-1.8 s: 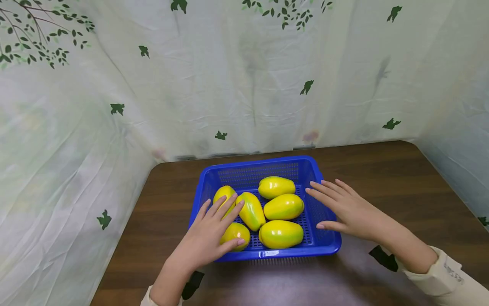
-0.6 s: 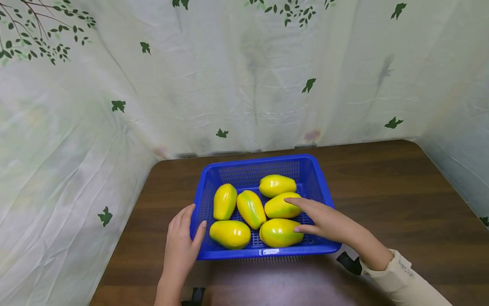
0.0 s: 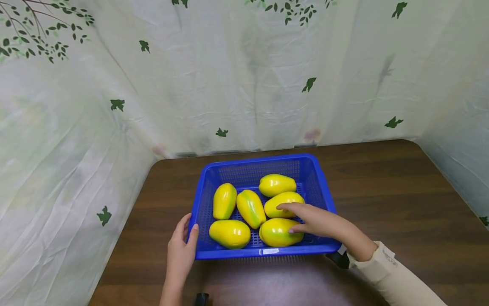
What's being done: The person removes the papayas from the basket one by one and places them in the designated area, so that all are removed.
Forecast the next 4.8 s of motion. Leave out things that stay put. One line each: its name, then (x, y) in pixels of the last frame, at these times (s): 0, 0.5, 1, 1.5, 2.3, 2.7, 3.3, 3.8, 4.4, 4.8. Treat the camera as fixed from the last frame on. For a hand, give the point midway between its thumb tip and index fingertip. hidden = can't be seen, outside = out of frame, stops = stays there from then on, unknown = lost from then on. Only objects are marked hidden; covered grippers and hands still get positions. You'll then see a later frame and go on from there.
yellow-green papaya: (281, 232) (280, 232) (279, 233) (279, 232) (294, 209) (316, 189) (347, 172) (348, 183) (348, 185) (347, 180)
right hand: (275, 219) (274, 226) (274, 227) (275, 227) (292, 208) (316, 191) (346, 175) (346, 182) (344, 184) (336, 178)

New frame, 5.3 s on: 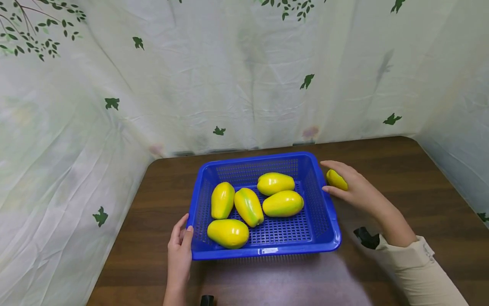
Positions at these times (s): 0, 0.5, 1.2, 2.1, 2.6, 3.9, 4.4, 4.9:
yellow-green papaya: (283, 203) (283, 203) (283, 203) (283, 201) (280, 198) (293, 180) (315, 178) (335, 179)
right hand: (315, 176) (286, 186) (275, 194) (277, 202) (276, 199) (294, 185) (319, 181) (342, 185)

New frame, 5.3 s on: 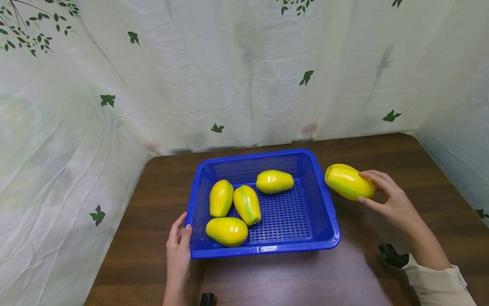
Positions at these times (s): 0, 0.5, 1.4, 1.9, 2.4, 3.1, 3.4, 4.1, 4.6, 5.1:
yellow-green papaya: (350, 184) (352, 197) (348, 194) stops
right hand: (353, 188) (350, 197) (351, 192) (343, 178) (321, 167) (277, 169) (266, 171) (262, 171) (264, 179) (265, 180)

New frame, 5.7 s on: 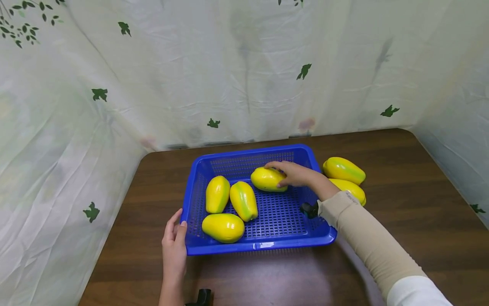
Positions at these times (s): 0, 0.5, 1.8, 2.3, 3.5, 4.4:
yellow-green papaya: (269, 178) (268, 175) (273, 159) (291, 155) (337, 183) (354, 208)
right hand: (263, 176) (262, 173) (272, 158) (292, 156) (338, 186) (355, 210)

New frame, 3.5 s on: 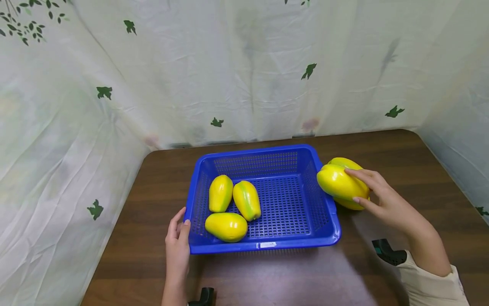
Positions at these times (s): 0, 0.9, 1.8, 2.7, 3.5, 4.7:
yellow-green papaya: (342, 184) (359, 210) (356, 221) (367, 219) stops
right hand: (343, 186) (359, 210) (354, 219) (358, 210) (355, 192) (287, 172)

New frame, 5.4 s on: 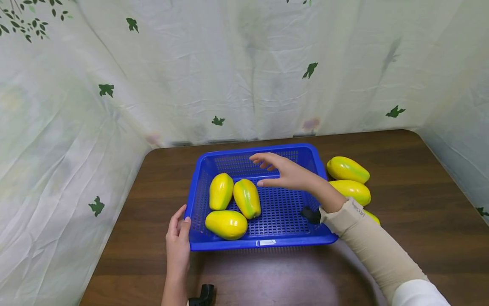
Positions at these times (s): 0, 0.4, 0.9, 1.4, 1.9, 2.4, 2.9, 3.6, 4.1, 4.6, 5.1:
yellow-green papaya: (247, 198) (247, 198) (247, 198) (248, 196) (250, 194) (252, 194) (251, 189) (257, 177) (270, 170) (297, 161) (333, 158)
right hand: (247, 171) (238, 180) (239, 188) (240, 193) (243, 192) (244, 193) (244, 187) (254, 176) (270, 169) (298, 160) (334, 159)

